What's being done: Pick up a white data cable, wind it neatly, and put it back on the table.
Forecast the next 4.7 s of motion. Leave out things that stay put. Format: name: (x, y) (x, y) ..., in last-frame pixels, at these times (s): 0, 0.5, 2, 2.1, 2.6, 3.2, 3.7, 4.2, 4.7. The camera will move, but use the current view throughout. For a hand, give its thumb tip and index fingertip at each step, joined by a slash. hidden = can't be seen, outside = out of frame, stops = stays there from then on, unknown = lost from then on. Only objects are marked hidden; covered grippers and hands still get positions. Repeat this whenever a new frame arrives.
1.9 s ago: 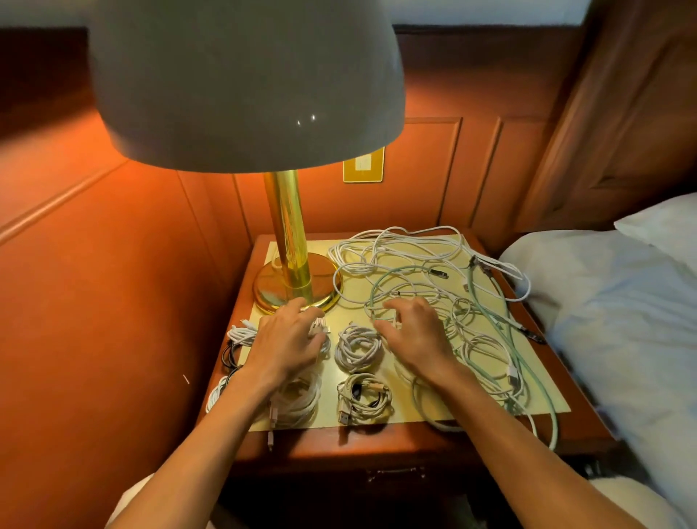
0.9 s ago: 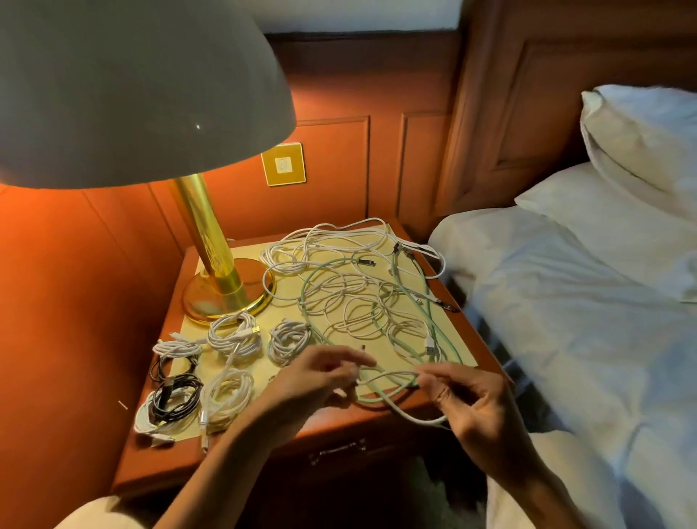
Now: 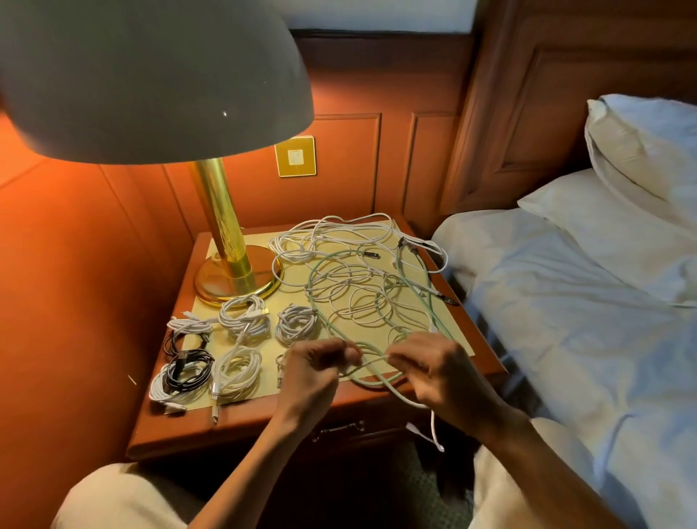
white data cable: (392, 376) (393, 357) (386, 331) (390, 319) (360, 347) (358, 440) (361, 484) (326, 459) (340, 497)
left hand: (355, 349)/(364, 357) (359, 347)/(365, 365) (356, 291)/(342, 305) (352, 286)/(335, 298) (283, 299)/(278, 316) (348, 422)/(323, 442) (358, 465)/(369, 505) (323, 446)/(334, 440) (336, 486)/(345, 515)
right hand: (390, 360)/(384, 359) (386, 327)/(382, 315) (406, 293)/(406, 292) (408, 279)/(414, 282) (447, 368)/(429, 362) (381, 446)/(370, 413) (364, 443)/(358, 440) (337, 488)/(325, 474) (339, 501)/(344, 500)

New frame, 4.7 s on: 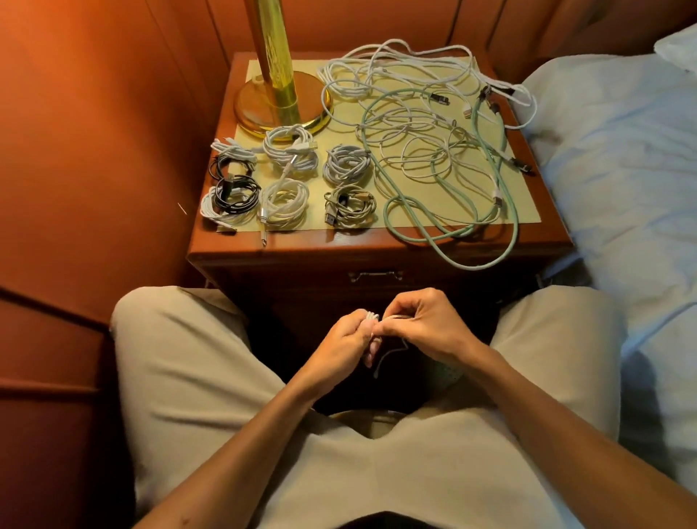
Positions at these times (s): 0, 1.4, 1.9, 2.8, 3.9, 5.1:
white data cable: (374, 327) (367, 340) (356, 331) (357, 327) (357, 323) (356, 316)
left hand: (373, 316)/(379, 338) (364, 311)/(351, 339) (342, 300)/(341, 322) (346, 299)/(347, 329) (342, 299)/(355, 320) (337, 290)/(339, 318)
right hand: (375, 327)/(380, 327) (362, 317)/(352, 301) (359, 311)/(356, 326) (370, 300)/(366, 299) (365, 319)/(368, 307) (375, 304)/(371, 310)

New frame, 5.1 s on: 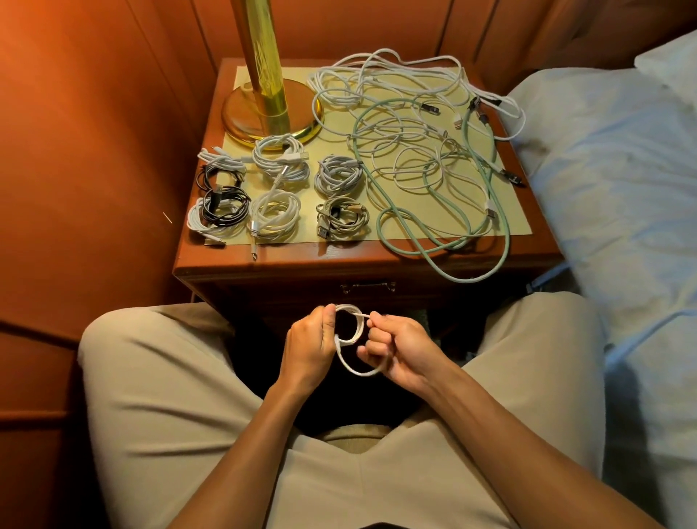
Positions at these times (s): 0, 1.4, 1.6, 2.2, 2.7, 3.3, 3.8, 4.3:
white data cable: (351, 329) (359, 335) (347, 336) (330, 329) (348, 345) (361, 348) (348, 355) (351, 351)
left hand: (331, 303)/(332, 331) (344, 318)/(360, 342) (328, 312)/(342, 335) (315, 320)/(333, 329) (351, 316)/(355, 345) (329, 325)/(344, 326) (342, 341)/(356, 337) (349, 338)/(358, 332)
right hand: (369, 316)/(366, 324) (359, 324)/(351, 314) (360, 320)/(364, 312) (325, 353)/(332, 365) (360, 323)/(352, 337) (370, 328)/(372, 352) (351, 335)/(337, 335) (358, 330)/(348, 332)

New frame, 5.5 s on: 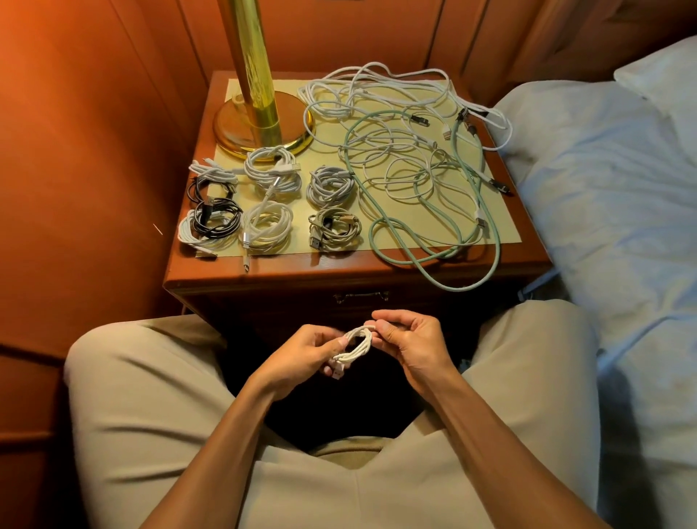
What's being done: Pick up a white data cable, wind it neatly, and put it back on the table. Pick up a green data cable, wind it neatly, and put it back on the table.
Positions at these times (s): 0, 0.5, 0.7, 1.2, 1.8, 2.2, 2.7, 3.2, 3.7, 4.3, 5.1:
white data cable: (352, 347) (343, 350) (341, 347) (383, 302) (397, 253) (392, 235) stops
green data cable: (423, 200) (423, 200) (423, 200) (423, 200) (441, 188) (448, 190) (454, 176) (448, 191) (404, 231) (471, 171) (435, 328)
left hand: (350, 337)/(358, 349) (335, 330)/(350, 339) (334, 329)/(347, 331) (313, 309)/(324, 313) (365, 198)/(376, 195) (381, 187)/(392, 156) (376, 179)/(391, 153) (392, 147)/(396, 143) (376, 98)/(381, 95) (413, 134)/(384, 150) (422, 222)/(430, 215)
right hand: (375, 323)/(371, 315) (366, 341)/(356, 336) (356, 340)/(344, 343) (400, 293)/(390, 293) (409, 234)/(402, 239) (402, 214)/(401, 210) (413, 198)/(410, 180) (427, 177)/(423, 176) (465, 267)/(461, 267) (513, 205)/(497, 199) (367, 321)/(366, 312)

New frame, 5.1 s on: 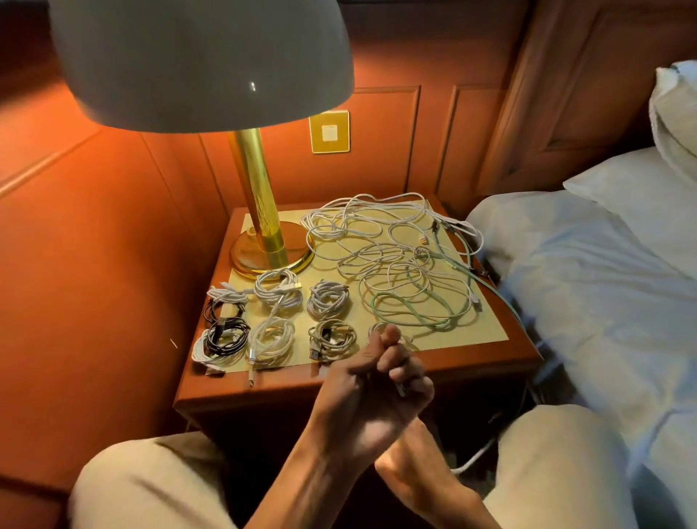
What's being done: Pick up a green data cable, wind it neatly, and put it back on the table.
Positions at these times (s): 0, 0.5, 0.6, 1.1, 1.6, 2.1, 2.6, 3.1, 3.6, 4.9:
green data cable: (436, 436) (361, 434) (355, 445) (366, 465) (355, 482) (327, 479) (361, 475) (342, 442) (330, 487) (321, 479)
left hand: (399, 340)/(403, 335) (335, 376)/(343, 370) (333, 392)/(343, 387) (357, 453)/(374, 493) (351, 454)/(332, 500) (286, 410)/(290, 426) (361, 466)/(362, 499) (323, 426)/(314, 451) (331, 451)/(337, 471) (319, 439)/(324, 460)
right hand: (365, 434)/(367, 422) (357, 447)/(366, 458) (355, 456)/(358, 464) (359, 460)/(367, 467) (351, 458)/(352, 460) (339, 501)/(347, 506) (360, 473)/(376, 468) (354, 459)/(347, 447) (332, 501)/(336, 504) (333, 484)/(337, 486)

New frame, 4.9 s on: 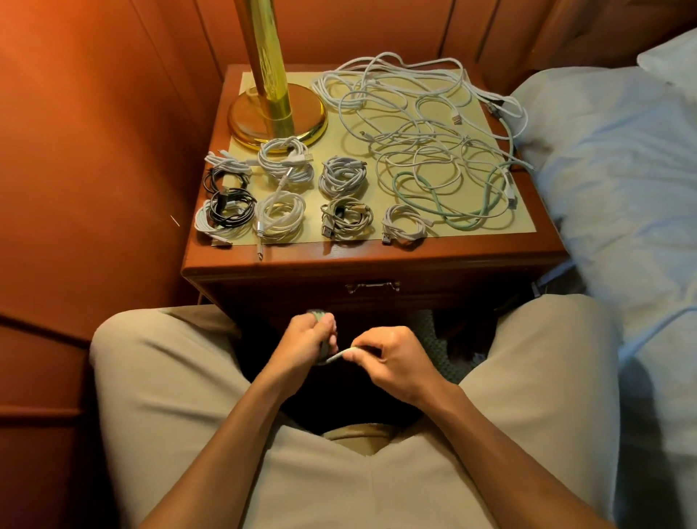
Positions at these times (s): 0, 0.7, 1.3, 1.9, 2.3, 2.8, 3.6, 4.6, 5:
green data cable: (330, 347) (346, 361) (368, 349) (348, 354) (348, 341) (353, 344) (355, 340) (349, 338) (359, 335)
left hand: (328, 314)/(334, 331) (350, 311)/(330, 363) (356, 335)/(353, 363) (345, 330)/(337, 352) (346, 316)/(347, 343) (340, 318)/(335, 333) (341, 316)/(342, 340) (335, 315)/(343, 339) (343, 318)/(345, 343)
right hand: (343, 350)/(346, 353) (343, 342)/(336, 353) (378, 312)/(390, 349) (377, 327)/(367, 332) (360, 338)/(356, 335) (361, 326)/(360, 322) (358, 335)/(368, 331) (369, 336)/(357, 341) (379, 335)/(363, 332)

